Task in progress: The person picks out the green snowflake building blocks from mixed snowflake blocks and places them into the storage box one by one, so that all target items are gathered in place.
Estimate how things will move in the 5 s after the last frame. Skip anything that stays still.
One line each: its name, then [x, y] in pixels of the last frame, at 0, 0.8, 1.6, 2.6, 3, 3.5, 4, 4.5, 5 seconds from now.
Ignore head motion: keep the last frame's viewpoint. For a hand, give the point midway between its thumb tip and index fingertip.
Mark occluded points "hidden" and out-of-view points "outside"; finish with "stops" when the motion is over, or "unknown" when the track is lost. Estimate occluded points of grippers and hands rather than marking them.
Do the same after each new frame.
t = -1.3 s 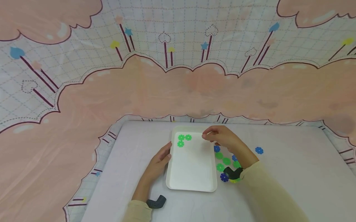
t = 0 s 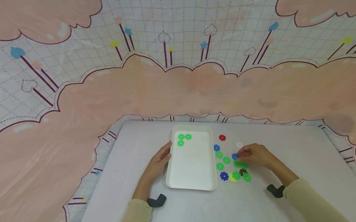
green snowflake block: [244, 165] [244, 165] [244, 165] [232, 154] [220, 147] [205, 139] [190, 135] [187, 140] [187, 143]
right hand: [233, 158] [237, 167] [240, 164] [228, 153] [217, 146] [203, 137] [189, 134] [185, 140] [187, 143]

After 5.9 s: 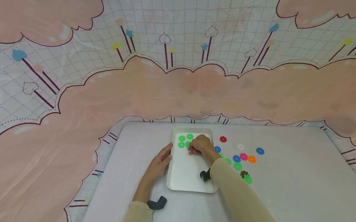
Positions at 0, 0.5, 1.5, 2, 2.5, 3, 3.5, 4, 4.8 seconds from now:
right hand: [188, 144] [187, 144] [191, 138] [207, 148] [225, 162] [231, 172] [231, 177] [232, 175] [231, 171]

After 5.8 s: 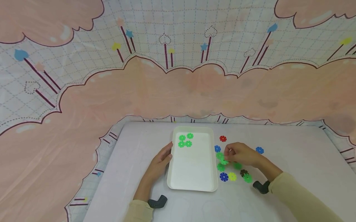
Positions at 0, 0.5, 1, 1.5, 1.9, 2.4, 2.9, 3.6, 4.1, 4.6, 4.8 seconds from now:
green snowflake block: [224, 160] [214, 157] [202, 156] [191, 153] [185, 152] [182, 152] stops
right hand: [220, 158] [211, 156] [198, 154] [189, 152] [184, 151] stops

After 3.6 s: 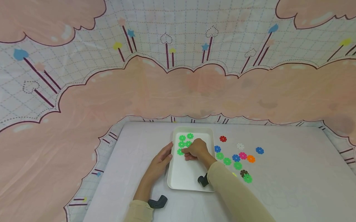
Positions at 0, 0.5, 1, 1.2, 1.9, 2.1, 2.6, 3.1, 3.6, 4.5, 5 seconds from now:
right hand: [181, 151] [181, 150] [182, 152] [183, 152] [203, 152] [210, 154] [228, 162] [238, 171] [241, 175] [243, 175] [243, 173]

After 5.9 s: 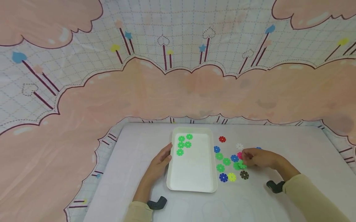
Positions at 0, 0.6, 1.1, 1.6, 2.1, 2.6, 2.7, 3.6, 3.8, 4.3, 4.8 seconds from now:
green snowflake block: [243, 164] [229, 158] [218, 153] [205, 148] [195, 147] [189, 148] [188, 149] [187, 152] stops
right hand: [239, 163] [225, 157] [214, 152] [202, 147] [192, 146] [186, 148] [186, 148] [186, 150] stops

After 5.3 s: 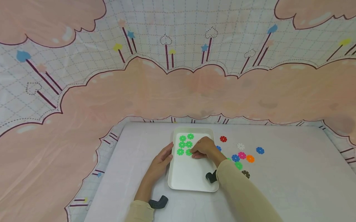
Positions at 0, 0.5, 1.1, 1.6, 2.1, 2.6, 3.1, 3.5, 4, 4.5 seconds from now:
right hand: [188, 151] [188, 151] [188, 151] [188, 151] [195, 146] [209, 147] [221, 153] [230, 160] [233, 165] [234, 166]

